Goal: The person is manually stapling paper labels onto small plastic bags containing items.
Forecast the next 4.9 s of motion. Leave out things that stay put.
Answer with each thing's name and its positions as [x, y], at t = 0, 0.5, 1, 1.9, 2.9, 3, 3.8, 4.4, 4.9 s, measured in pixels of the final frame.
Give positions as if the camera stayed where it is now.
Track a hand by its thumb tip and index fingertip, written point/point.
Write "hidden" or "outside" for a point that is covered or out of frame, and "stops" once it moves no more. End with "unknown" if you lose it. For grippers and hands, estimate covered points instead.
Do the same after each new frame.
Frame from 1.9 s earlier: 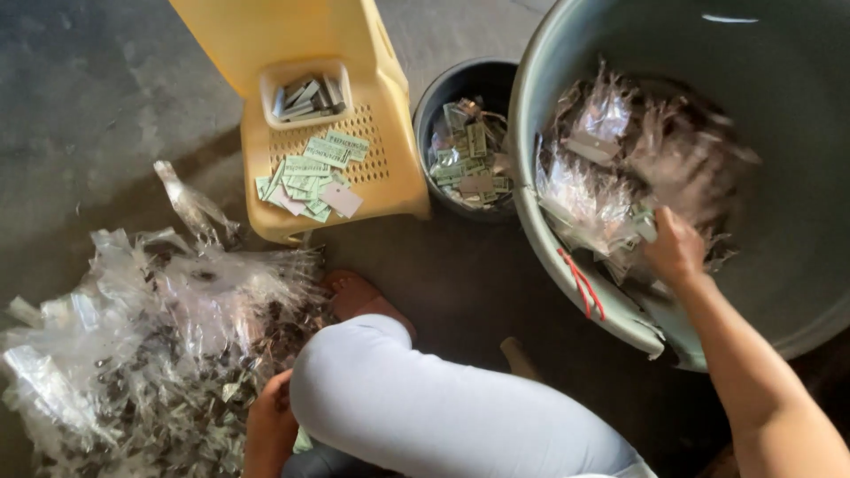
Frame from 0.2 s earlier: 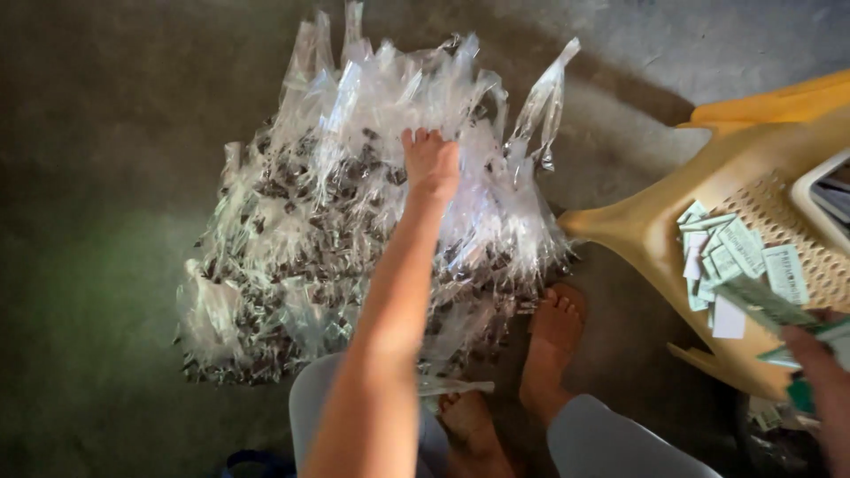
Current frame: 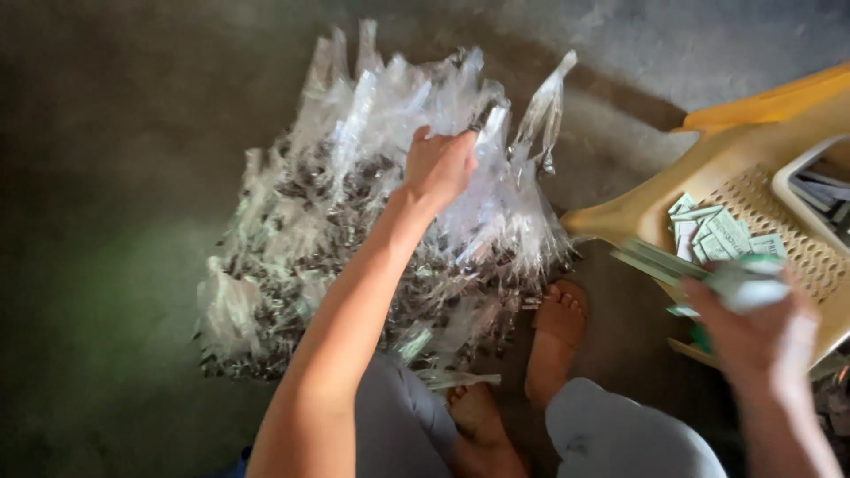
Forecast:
green and white stapler: [737, 289] [676, 192] outside outside outside outside [840, 281] [796, 302] [778, 248]
pale green paper label: [657, 264] [592, 182] [689, 302] [656, 252] [631, 327] [647, 312] [733, 217] [683, 268] [660, 220]
bunch of small clear plastic bags: [486, 135] [621, 145] [658, 279] [658, 283] [604, 365] [611, 348] [646, 211] [622, 278] [592, 254]
left hand: [467, 162]/[462, 163] [617, 308]/[621, 270] [620, 345]/[639, 315] [618, 465]/[590, 396] [634, 331]/[652, 318] [629, 318]/[647, 308] [594, 166]/[603, 153] [471, 212]/[462, 217] [578, 388]/[524, 352]
right hand: [699, 285]/[737, 266] [629, 200]/[683, 156] [772, 352]/outside [750, 304]/[835, 285] outside outside [783, 250]/[821, 229] [724, 290]/[753, 273] [670, 246]/[743, 229]

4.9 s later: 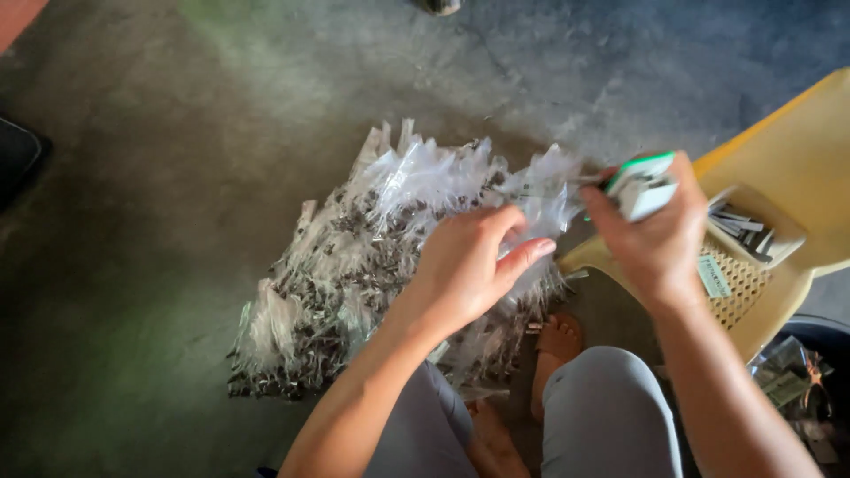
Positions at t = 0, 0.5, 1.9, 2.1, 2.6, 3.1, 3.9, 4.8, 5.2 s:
green and white stapler: [640, 187] [696, 203] [677, 219] [690, 252] [692, 267] [622, 212] [666, 220] [632, 173] [636, 187]
pale green paper label: [584, 181] [602, 218] [608, 195] [630, 218] [617, 250] [607, 239] [581, 208] [563, 222] [566, 212]
bunch of small clear plastic bags: [551, 199] [563, 256] [569, 220] [586, 224] [578, 268] [554, 216] [561, 260] [555, 257] [554, 254]
left hand: [545, 245]/[517, 238] [585, 256]/[589, 208] [583, 203]/[588, 179] [488, 209]/[495, 201] [466, 247]/[464, 240] [541, 203]/[545, 181] [560, 223]/[574, 217] [559, 230]/[542, 226] [546, 227]/[536, 223]
right hand: [593, 197]/[621, 178] [632, 216]/[646, 196] [640, 220]/[660, 204] [669, 244]/[682, 225] [656, 272]/[680, 253] [576, 219]/[596, 205] [611, 236]/[630, 203] [606, 137]/[617, 162] [705, 138]/[653, 152]

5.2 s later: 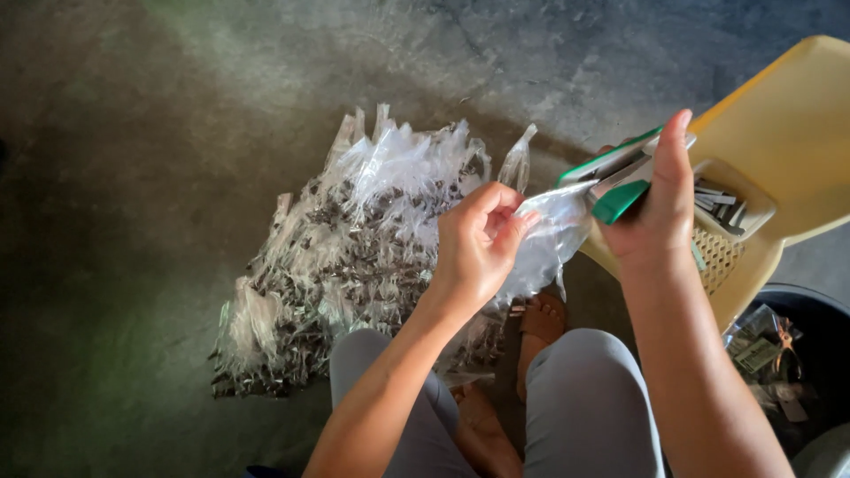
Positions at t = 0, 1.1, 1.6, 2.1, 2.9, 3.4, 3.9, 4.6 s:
green and white stapler: [624, 173] [672, 160] [646, 222] [582, 237] [649, 225] outside outside outside
pale green paper label: [555, 203] [544, 215] [572, 211] [550, 215] [570, 237] outside hidden hidden
bunch of small clear plastic bags: [545, 246] [540, 249] [556, 254] [555, 245] [567, 268] [738, 333] outside hidden
left hand: [536, 219]/[526, 215] [530, 223]/[515, 218] [564, 218]/[536, 201] [564, 235]/[538, 191] [563, 249]/[577, 216] [606, 329]/[617, 305] [525, 323]/[534, 301] [485, 326]/[483, 311]
right hand: [693, 121]/[641, 135] [691, 107]/[649, 142] [601, 233]/[622, 213] [565, 236]/[584, 216] [617, 234]/[632, 217] outside outside outside

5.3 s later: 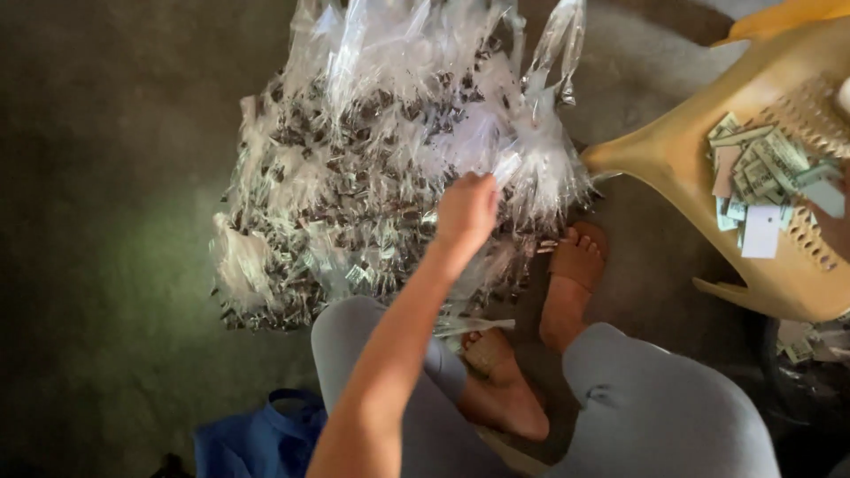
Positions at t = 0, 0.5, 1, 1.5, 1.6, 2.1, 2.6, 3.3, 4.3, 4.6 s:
green and white stapler: outside [813, 203] outside outside outside outside [815, 149] [784, 187] outside outside
pale green paper label: hidden hidden [833, 186] [731, 254] [813, 327] [684, 254] [597, 193] [690, 167] [817, 240] [756, 235]
bunch of small clear plastic bags: [471, 149] [477, 162] [574, 49] [690, 282] [672, 344] [620, 313] [574, 255] [627, 201] [656, 275] [638, 282]
left hand: [491, 199]/[487, 195] [466, 200]/[461, 182] [528, 122]/[524, 93] [802, 394]/[847, 334] [760, 363]/outside [658, 263]/[688, 241] [595, 206]/[588, 194] [383, 83]/[382, 88] [685, 287]/[796, 304] [652, 302]/[729, 305]

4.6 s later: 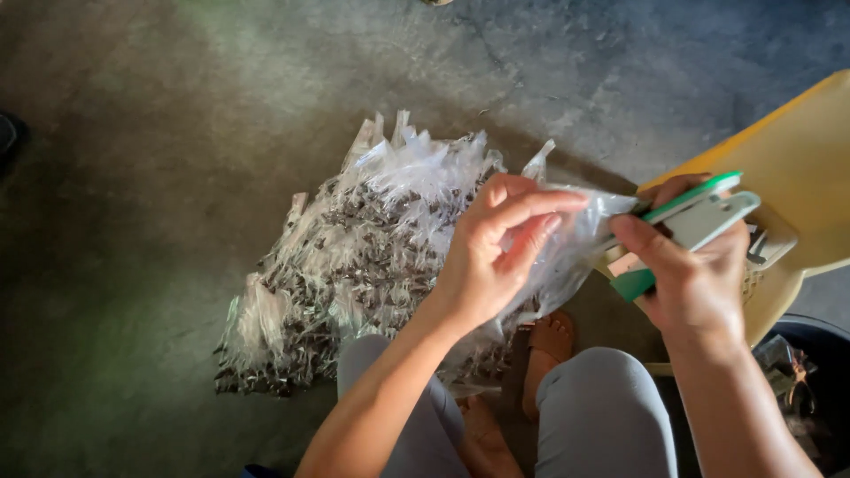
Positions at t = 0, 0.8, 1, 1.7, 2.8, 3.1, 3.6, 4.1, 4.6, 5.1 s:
green and white stapler: [684, 223] [614, 210] [649, 228] [645, 238] [678, 210] [685, 206] [668, 157] [738, 180] [671, 178] [681, 189]
pale green paper label: [598, 206] [562, 246] [543, 223] [592, 227] [593, 217] [600, 205] [583, 216] [578, 203] [589, 221] [595, 235]
bunch of small clear plastic bags: [564, 252] [558, 275] [535, 247] [558, 245] [565, 262] [578, 260] [587, 263] [569, 240] [582, 274] [591, 279]
left hand: [563, 227]/[579, 202] [546, 255]/[547, 240] [526, 237]/[532, 220] [404, 182]/[404, 179] [583, 220]/[607, 205] [574, 219]/[593, 213] [590, 223]/[589, 203] [575, 211]/[575, 194] [587, 231]/[589, 211] [593, 242]/[594, 233]
right hand: [631, 228]/[661, 203] [607, 183]/[605, 188] [625, 222]/[628, 210] [622, 236]/[637, 222] [611, 222]/[642, 195] [629, 221]/[650, 192] [643, 125]/[651, 148] [781, 146]/[740, 149] [667, 138]/[654, 163] [674, 138]/[666, 181]

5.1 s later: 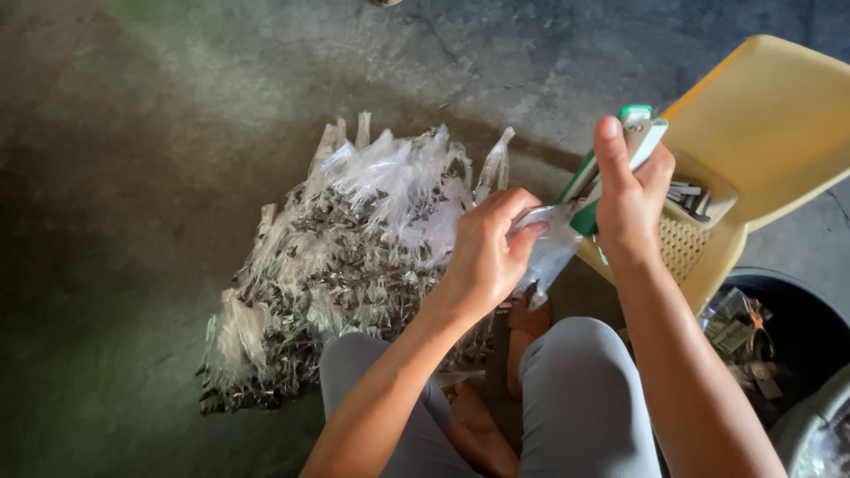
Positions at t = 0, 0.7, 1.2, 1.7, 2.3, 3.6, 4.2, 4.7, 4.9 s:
green and white stapler: [618, 162] [646, 166] [671, 159] [630, 203] [593, 200] hidden outside [660, 235] [654, 210]
pale green paper label: [545, 216] [553, 213] [539, 206] [551, 198] [525, 202] hidden hidden hidden hidden
bunch of small clear plastic bags: [547, 259] [547, 252] [535, 251] [544, 227] [519, 236] outside outside hidden hidden
left hand: [544, 224]/[543, 215] [548, 222]/[539, 207] [534, 219]/[522, 207] [571, 224]/[525, 173] [511, 219]/[504, 195] [567, 420]/[597, 398] [566, 368]/[572, 343] [501, 348]/[505, 331] [438, 311]/[438, 303]
right hand: [604, 115]/[605, 157] [659, 108]/[642, 143] [677, 127]/[661, 136] [579, 210]/[608, 194] [556, 217]/[583, 193] outside outside [655, 247]/[676, 232] [637, 229]/[668, 207]

